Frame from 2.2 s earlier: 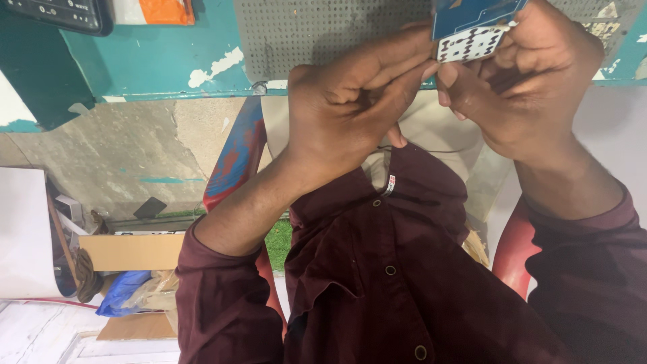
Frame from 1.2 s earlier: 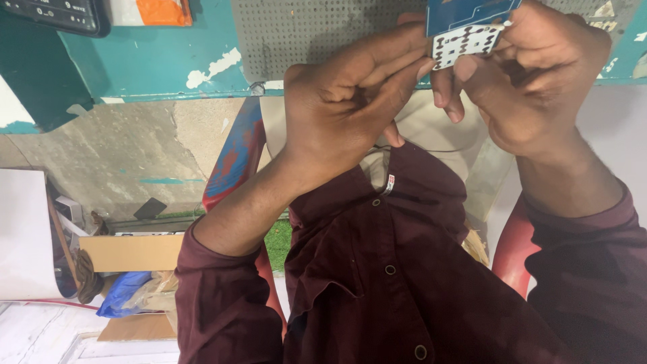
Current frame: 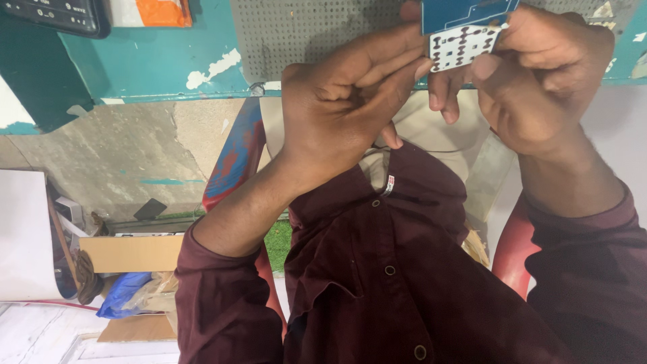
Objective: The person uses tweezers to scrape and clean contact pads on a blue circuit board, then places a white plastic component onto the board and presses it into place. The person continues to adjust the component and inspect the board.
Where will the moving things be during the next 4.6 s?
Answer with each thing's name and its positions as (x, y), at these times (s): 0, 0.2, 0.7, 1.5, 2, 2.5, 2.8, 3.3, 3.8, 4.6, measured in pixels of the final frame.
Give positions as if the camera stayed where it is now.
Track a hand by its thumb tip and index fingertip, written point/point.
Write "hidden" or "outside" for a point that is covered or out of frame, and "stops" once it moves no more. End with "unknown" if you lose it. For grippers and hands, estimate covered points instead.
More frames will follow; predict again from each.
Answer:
blue circuit board: (467, 18) (466, 17) (465, 15) (465, 16) (464, 10) (463, 10) (460, 10) outside outside outside
left hand: (413, 74)/(417, 19) (411, 73)/(417, 20) (412, 70)/(415, 17) (407, 72)/(411, 19) (403, 71)/(409, 23) (401, 70)/(406, 18) (405, 66)/(405, 26) (411, 61)/outside (386, 36)/(410, 3) (389, 36)/outside
right hand: (490, 56)/(450, 38) (477, 51)/(443, 41) (439, 58)/(447, 31) (464, 50)/(444, 40) (465, 55)/(441, 40) (482, 55)/(444, 36) (476, 47)/(441, 32) (459, 31)/(431, 3) (417, 52)/outside (424, 65)/outside

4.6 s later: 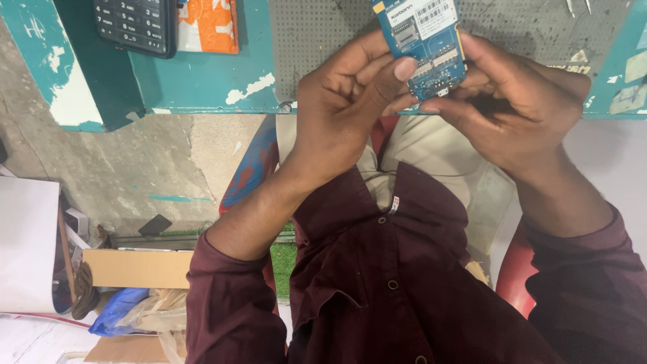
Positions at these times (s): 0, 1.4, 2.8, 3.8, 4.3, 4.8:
blue circuit board: (422, 28) (424, 28) (418, 26) (403, 52) (415, 68) (427, 77)
left hand: (399, 71)/(410, 41) (404, 71)/(413, 43) (396, 72)/(409, 46) (374, 43)/(399, 55) (387, 69)/(406, 85) (402, 76)/(413, 87)
right hand: (429, 97)/(460, 32) (442, 89)/(484, 60) (433, 86)/(472, 50) (419, 84)/(444, 45) (429, 93)/(455, 65) (426, 110)/(459, 78)

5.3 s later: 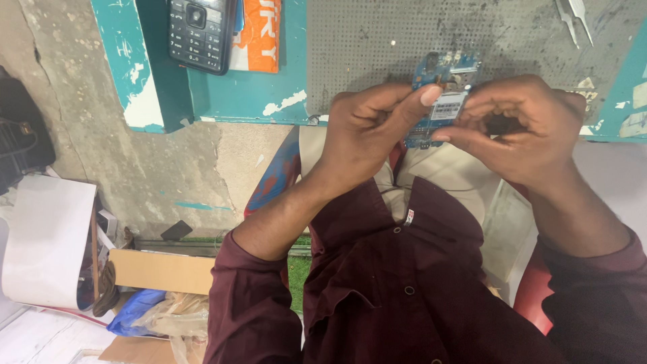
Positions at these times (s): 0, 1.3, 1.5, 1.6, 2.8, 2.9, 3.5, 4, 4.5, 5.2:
blue circuit board: (442, 101) (442, 123) (443, 123) (443, 123) (443, 121) (443, 120) (441, 114) (439, 108) stops
left hand: (425, 103)/(428, 117) (436, 114)/(444, 107) (436, 116)/(447, 105) (437, 117)/(447, 108) (433, 113)/(446, 102) (433, 112)/(445, 104) (420, 108)/(436, 100) (415, 99)/(432, 97) (412, 99)/(430, 94) (408, 98)/(431, 90)
right hand: (441, 129)/(470, 99) (451, 107)/(471, 96) (453, 106)/(474, 95) (455, 107)/(474, 95) (453, 111)/(474, 94) (453, 117)/(477, 96) (422, 140)/(442, 105) (438, 122)/(461, 86) (446, 118)/(486, 69) (447, 118)/(490, 64)

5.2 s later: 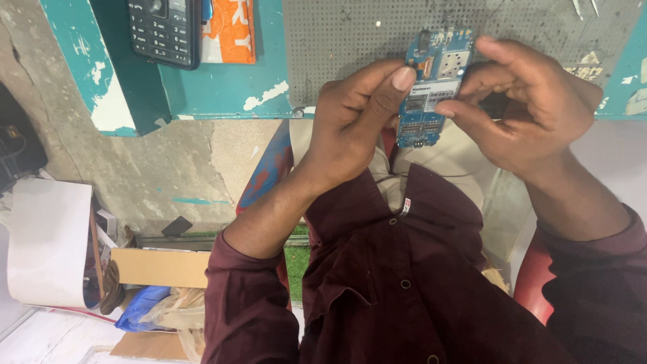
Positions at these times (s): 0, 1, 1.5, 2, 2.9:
blue circuit board: (433, 89) (434, 82) (425, 69) (422, 62) (419, 49)
metal tweezers: (585, 6) (585, 6) hidden hidden (532, 131)
left hand: (398, 82)/(424, 73) (405, 74)/(427, 65) (395, 62)/(423, 52) (390, 51)/(420, 41) (400, 50)/(400, 1)
right hand: (441, 102)/(485, 41) (474, 71)/(497, 36) (541, 34)/(546, 12) (597, 9)/(602, 4) (471, 125)/(492, 96)

